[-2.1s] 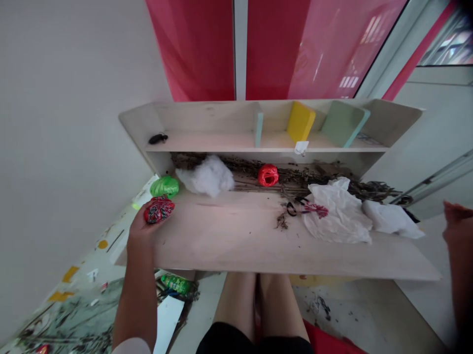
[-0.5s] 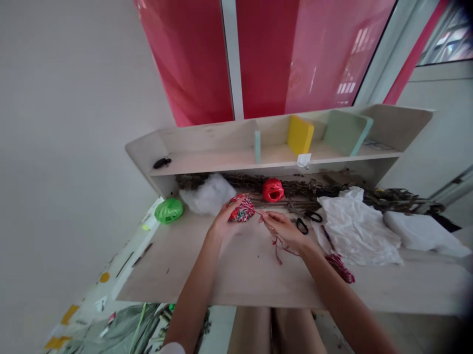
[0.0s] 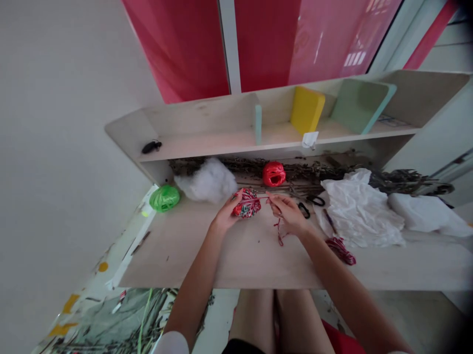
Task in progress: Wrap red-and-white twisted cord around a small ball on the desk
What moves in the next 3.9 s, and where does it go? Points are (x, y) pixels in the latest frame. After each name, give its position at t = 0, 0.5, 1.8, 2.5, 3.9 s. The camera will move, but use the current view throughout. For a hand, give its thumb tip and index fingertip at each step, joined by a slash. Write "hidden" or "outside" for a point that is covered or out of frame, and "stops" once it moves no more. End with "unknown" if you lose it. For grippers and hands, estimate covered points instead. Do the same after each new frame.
multicolored ball of twisted cord: (247, 204) (246, 202) (258, 211) stops
left hand: (241, 192)/(247, 190) (239, 190)/(245, 189) (250, 199)/(256, 200) (255, 195)/(263, 199) (253, 194)/(258, 197)

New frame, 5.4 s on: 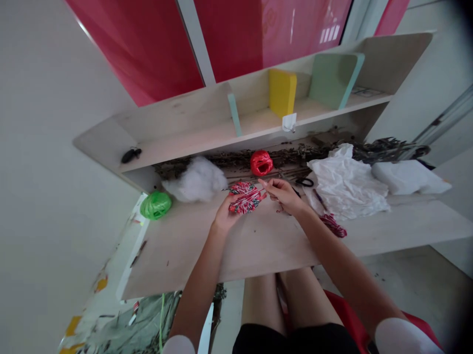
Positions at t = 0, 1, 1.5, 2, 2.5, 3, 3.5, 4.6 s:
multicolored ball of twisted cord: (245, 198) (249, 193) (244, 192) (238, 190) (246, 193) (236, 191) (238, 189) (246, 194)
left hand: (238, 196)/(243, 191) (257, 198)/(249, 183) (252, 194)/(242, 179) (247, 191)/(235, 182) (240, 186)/(244, 184) (227, 182)/(238, 180) (225, 181)/(240, 181) (236, 185)/(246, 192)
right hand: (264, 184)/(272, 192) (254, 189)/(261, 198) (258, 187)/(264, 196) (253, 191)/(259, 202) (253, 190)/(258, 201) (252, 191)/(258, 202) (255, 190)/(260, 200) (249, 195)/(260, 204)

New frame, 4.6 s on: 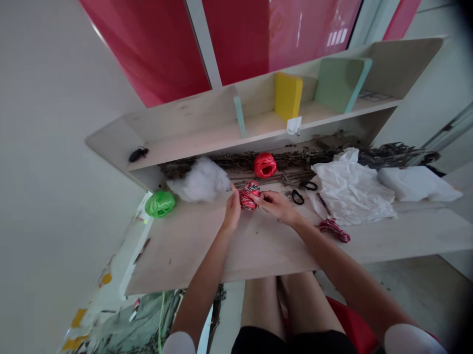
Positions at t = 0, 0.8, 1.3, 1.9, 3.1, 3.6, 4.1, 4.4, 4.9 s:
multicolored ball of twisted cord: (250, 196) (246, 198) (247, 203) (253, 200) (253, 201) (253, 201) (250, 199) (247, 203) (259, 211)
small hank of red-and-white cord: (335, 230) (335, 230) (335, 230) (335, 230) (295, 221) (290, 220) (290, 220) (274, 219) (278, 212)
left hand: (239, 187)/(249, 193) (235, 189)/(243, 185) (236, 193)/(244, 192) (238, 195)/(251, 191) (254, 215)/(250, 187) (249, 216)/(251, 189) (249, 197)/(250, 190) (241, 198)/(247, 193) (268, 224)/(261, 206)
right hand: (253, 197)/(263, 206) (266, 187)/(274, 197) (267, 187)/(274, 198) (262, 189)/(268, 201) (270, 184)/(278, 197) (263, 189)/(271, 201) (260, 194)/(269, 203) (267, 192)/(275, 201) (263, 192)/(266, 201)

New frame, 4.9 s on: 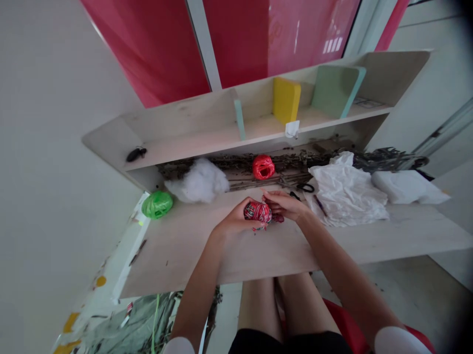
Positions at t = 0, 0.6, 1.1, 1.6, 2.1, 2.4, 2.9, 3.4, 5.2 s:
multicolored ball of twisted cord: (257, 212) (255, 207) (247, 198) (235, 193) (232, 193) (233, 193) (237, 194) (244, 197) (237, 194)
small hank of red-and-white cord: (276, 213) (275, 208) (271, 210) (264, 217) (264, 214) (263, 216) (265, 214) (264, 215) (273, 191)
left hand: (266, 225)/(259, 208) (259, 218)/(256, 195) (257, 203)/(250, 189) (237, 187)/(235, 184) (223, 183)/(228, 181) (222, 185)/(228, 181) (224, 185)/(237, 182) (237, 187)/(244, 189) (227, 184)/(232, 181)
right hand: (262, 193)/(264, 202) (262, 190)/(268, 199) (260, 193)/(262, 203) (251, 202)/(253, 212) (252, 203)/(256, 211) (251, 204)/(254, 213) (251, 202)/(260, 212) (250, 207)/(258, 211) (251, 197)/(253, 204)

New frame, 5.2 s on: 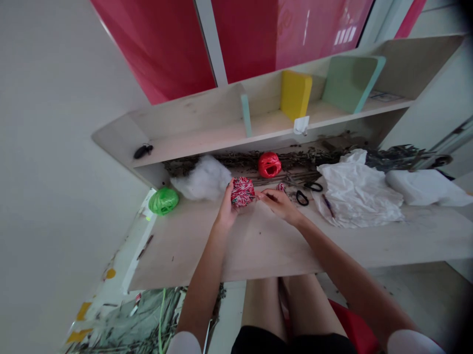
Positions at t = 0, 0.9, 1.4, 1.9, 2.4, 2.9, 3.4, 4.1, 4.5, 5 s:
multicolored ball of twisted cord: (242, 192) (252, 195) (253, 196) (244, 192) (212, 188) (238, 189) (238, 190) (241, 191) (244, 191) (252, 191)
small hank of red-and-white cord: (280, 190) (276, 198) (274, 207) (275, 208) (285, 211) (277, 214) stops
left hand: (232, 182)/(238, 179) (240, 183)/(249, 185) (251, 188)/(257, 188) (232, 183)/(249, 181) (197, 187)/(218, 178) (224, 183)/(242, 181) (223, 183)/(236, 179) (233, 184)/(239, 181) (233, 184)/(242, 182) (243, 186)/(247, 185)
right hand: (257, 195)/(259, 202) (259, 194)/(267, 202) (264, 190)/(268, 199) (260, 192)/(266, 201) (267, 191)/(268, 197) (256, 201)/(253, 190) (256, 197)/(260, 206) (261, 190)/(263, 200) (260, 191)/(260, 201) (258, 195)/(261, 205)

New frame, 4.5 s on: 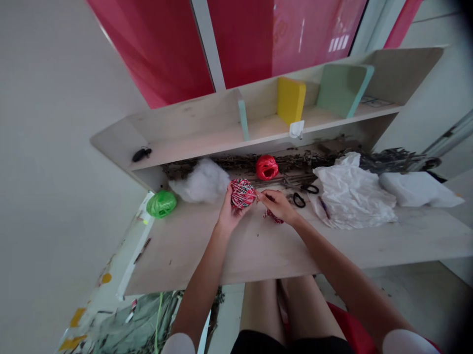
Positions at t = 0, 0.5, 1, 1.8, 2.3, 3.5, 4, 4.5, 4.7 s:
left hand: (231, 186)/(240, 184) (241, 188)/(244, 187) (253, 191)/(251, 190) (230, 187)/(247, 189) (229, 188)/(245, 189) (232, 191)/(247, 190) (236, 191)/(250, 193) (239, 189)/(244, 192) (247, 190)/(250, 191)
right hand: (258, 194)/(258, 203) (256, 198)/(259, 207) (256, 198)/(260, 207) (259, 195)/(260, 202) (263, 192)/(264, 202) (258, 193)/(261, 203) (256, 196)/(260, 205) (253, 200)/(262, 210) (253, 202)/(258, 210)

